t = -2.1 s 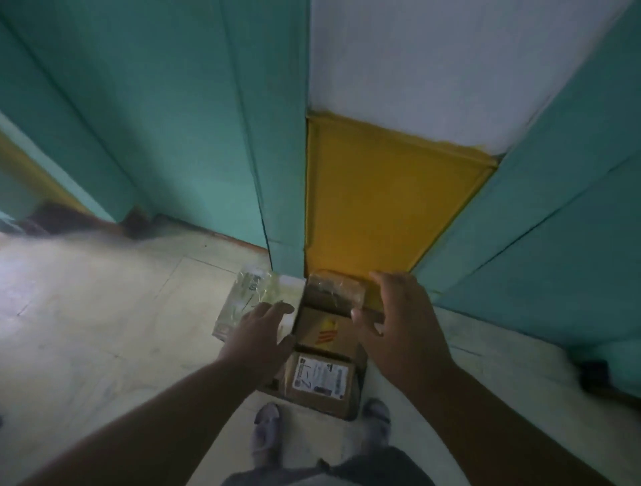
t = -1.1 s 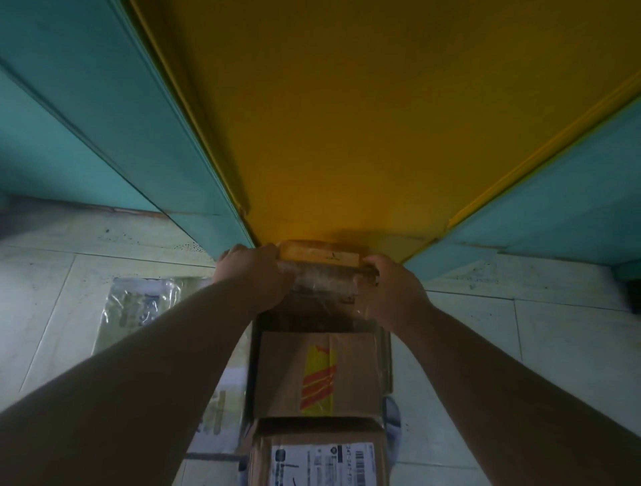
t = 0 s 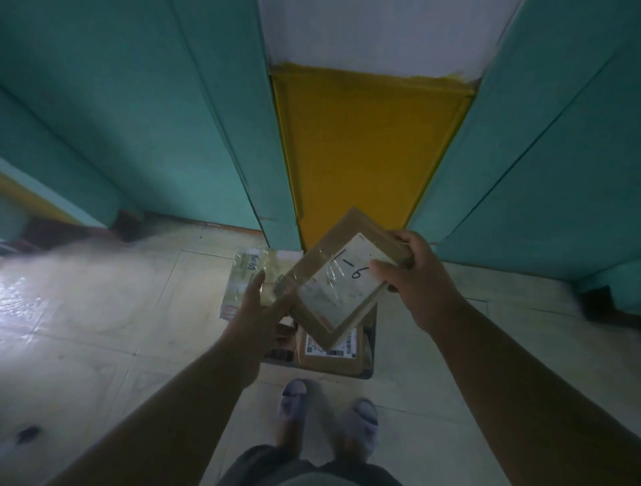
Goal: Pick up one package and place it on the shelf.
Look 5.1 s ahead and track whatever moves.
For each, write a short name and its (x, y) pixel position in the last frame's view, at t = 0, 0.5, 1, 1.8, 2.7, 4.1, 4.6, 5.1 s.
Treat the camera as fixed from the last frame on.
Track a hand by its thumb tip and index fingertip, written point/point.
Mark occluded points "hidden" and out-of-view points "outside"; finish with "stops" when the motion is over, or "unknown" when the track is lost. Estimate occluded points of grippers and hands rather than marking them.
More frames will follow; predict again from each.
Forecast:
taped brown box marked 1-6: (343, 278) (467, 294) outside hidden hidden hidden hidden hidden
left hand: (303, 289)/(286, 274) (432, 329)/(424, 295) outside unknown
right hand: (368, 266)/(378, 240) (456, 348)/(510, 293) outside unknown

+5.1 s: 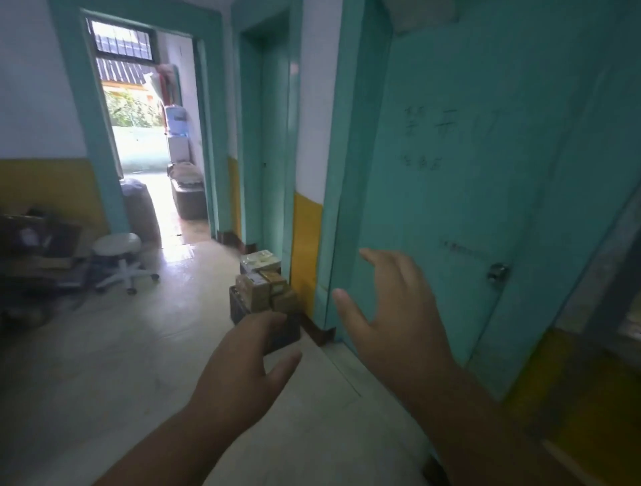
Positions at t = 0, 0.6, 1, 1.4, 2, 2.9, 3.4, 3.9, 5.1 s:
brown box with black-and-white 1-7 label: (253, 291) (253, 291) (253, 291) (253, 291) (253, 291) (255, 288) (255, 243) (253, 237) outside
left hand: (301, 352)/(289, 319) (221, 258)/(212, 246) (216, 225)/(214, 218) (240, 211)/(241, 207) (244, 218)/(248, 216) (249, 266)/(246, 269) (239, 224)/(241, 229) (233, 209)/(248, 218) (305, 450)/(348, 442)
right hand: (341, 289)/(361, 254) (241, 214)/(251, 202) (229, 194)/(239, 187) (251, 183)/(261, 180) (251, 194)/(262, 194) (256, 275)/(263, 278) (248, 224)/(261, 224) (230, 218)/(245, 220) (267, 452)/outside

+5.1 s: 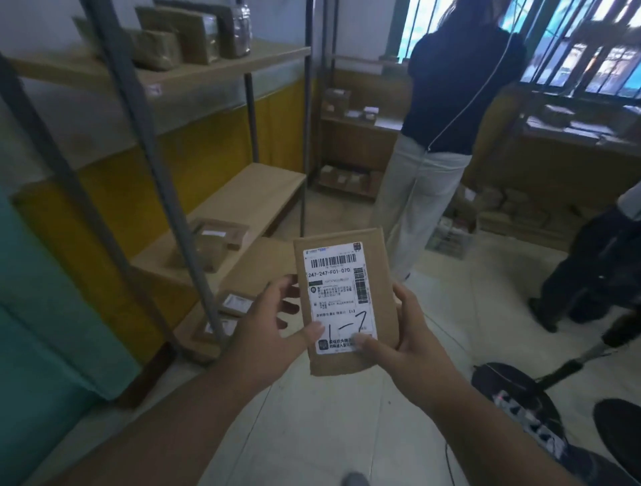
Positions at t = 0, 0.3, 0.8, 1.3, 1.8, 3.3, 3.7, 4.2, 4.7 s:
brown box with black-and-white 1-7 label: (346, 301) (339, 234) (300, 189) (259, 190) (231, 210) hidden hidden hidden hidden
left hand: (321, 321)/(303, 279) (332, 243)/(319, 217) (296, 172)/(272, 170) (272, 185)/(248, 190) (259, 201)/(238, 208) outside unknown
right hand: (354, 338)/(381, 278) (356, 242)/(363, 207) (312, 185)/(312, 166) (275, 181)/(267, 168) (240, 197)/(242, 193) outside unknown

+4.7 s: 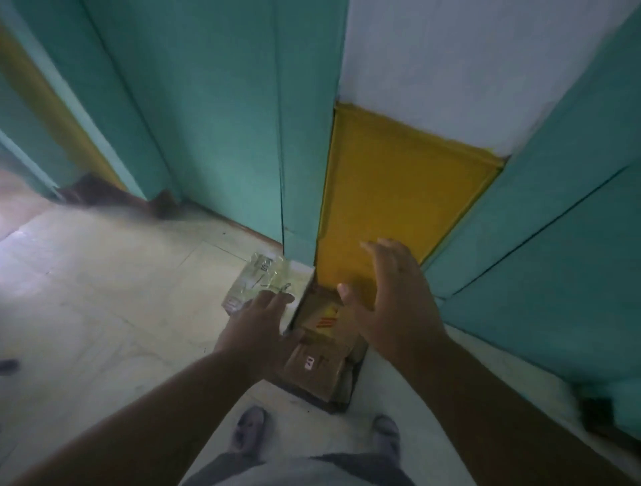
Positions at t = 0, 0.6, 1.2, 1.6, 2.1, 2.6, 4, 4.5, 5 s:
brown box with yellow and red tape: (329, 322) (329, 322) (337, 328) (346, 337) (369, 372) outside hidden hidden hidden
left hand: (302, 325)/(292, 291) (308, 349)/(302, 331) (318, 351)/(310, 336) (314, 339)/(312, 340) (312, 307)/(330, 325) outside unknown
right hand: (342, 283)/(364, 242) (337, 343)/(355, 323) (355, 349)/(358, 334) (369, 337)/(383, 319) (402, 374)/(429, 364) outside unknown

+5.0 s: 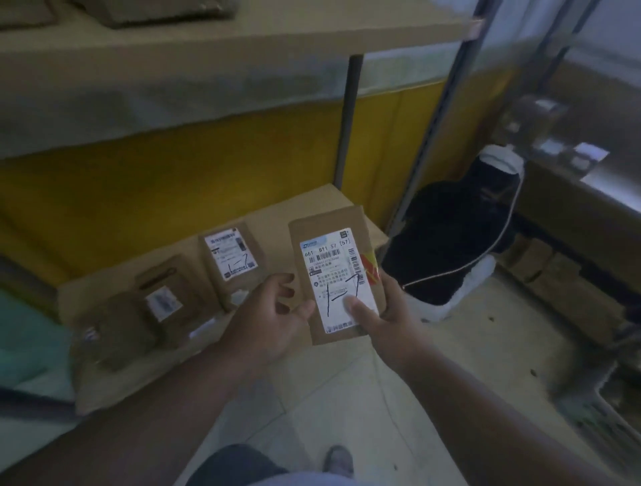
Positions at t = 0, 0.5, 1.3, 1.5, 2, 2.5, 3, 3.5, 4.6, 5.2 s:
brown box with yellow and red tape: (338, 275) (306, 232) (290, 233) stops
left hand: (311, 299)/(294, 276) (294, 254)/(272, 251) (306, 273)/(280, 270) (303, 285)/(276, 278) outside unknown
right hand: (345, 300)/(358, 278) (315, 243)/(321, 232) (304, 234)/(311, 227) (306, 234)/(302, 218) outside unknown

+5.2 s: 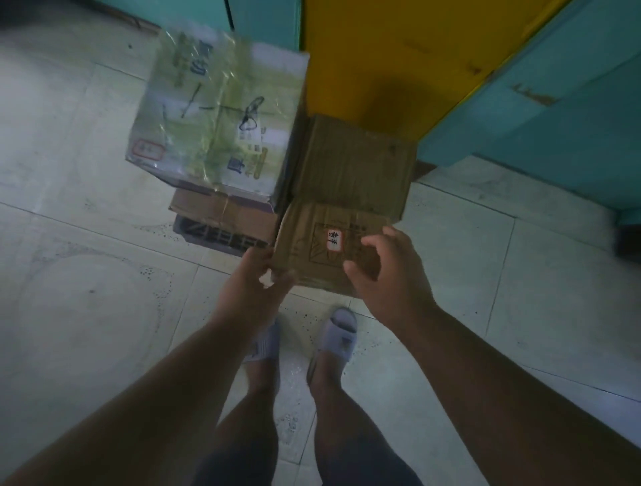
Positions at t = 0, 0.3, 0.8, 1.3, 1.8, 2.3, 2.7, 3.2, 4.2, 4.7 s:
brown box with blue-cornered 1-7 label and small sticker: (330, 248) (362, 284) hidden hidden hidden hidden hidden outside outside outside
left hand: (295, 270)/(282, 258) (186, 195)/(222, 276) unknown
right hand: (345, 262)/(363, 239) outside/(523, 191) unknown

